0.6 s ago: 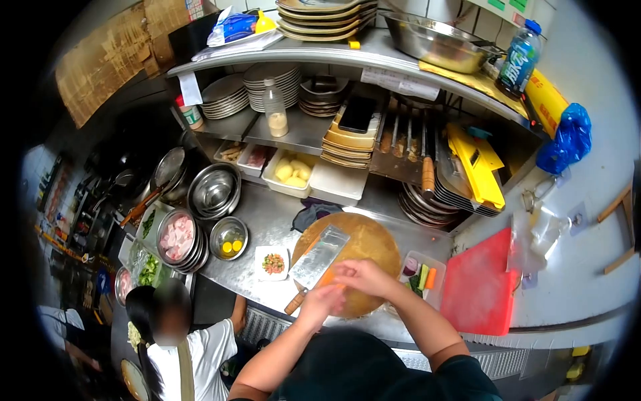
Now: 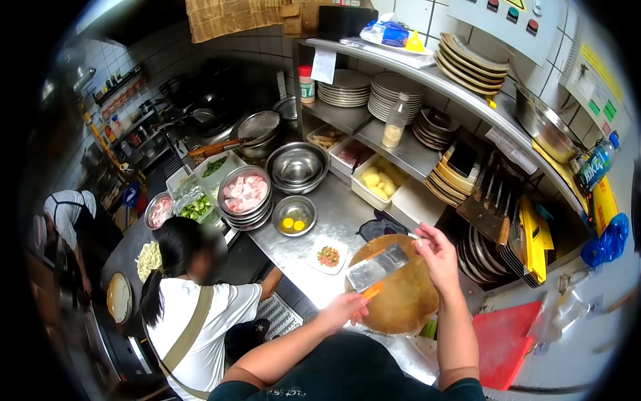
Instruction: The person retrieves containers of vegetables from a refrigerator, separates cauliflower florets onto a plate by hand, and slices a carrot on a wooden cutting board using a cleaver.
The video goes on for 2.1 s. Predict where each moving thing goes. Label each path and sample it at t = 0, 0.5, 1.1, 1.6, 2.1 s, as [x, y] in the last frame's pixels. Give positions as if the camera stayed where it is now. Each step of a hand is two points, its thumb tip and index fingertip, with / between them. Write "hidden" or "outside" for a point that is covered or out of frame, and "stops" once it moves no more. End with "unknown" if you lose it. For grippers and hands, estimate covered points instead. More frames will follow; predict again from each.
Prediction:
thin orange carrot slices: [370, 295] [343, 300] [340, 303] [347, 304] [363, 298]
left hand: [366, 300]/[368, 307] [342, 300]/[348, 303] [340, 302]/[345, 306] [347, 302]/[352, 306] [360, 301]/[364, 308]
right hand: [416, 243]/[420, 225] [408, 222]/[425, 199] [474, 165]/[494, 156] [472, 161]/[492, 151] [373, 300]/[364, 291]

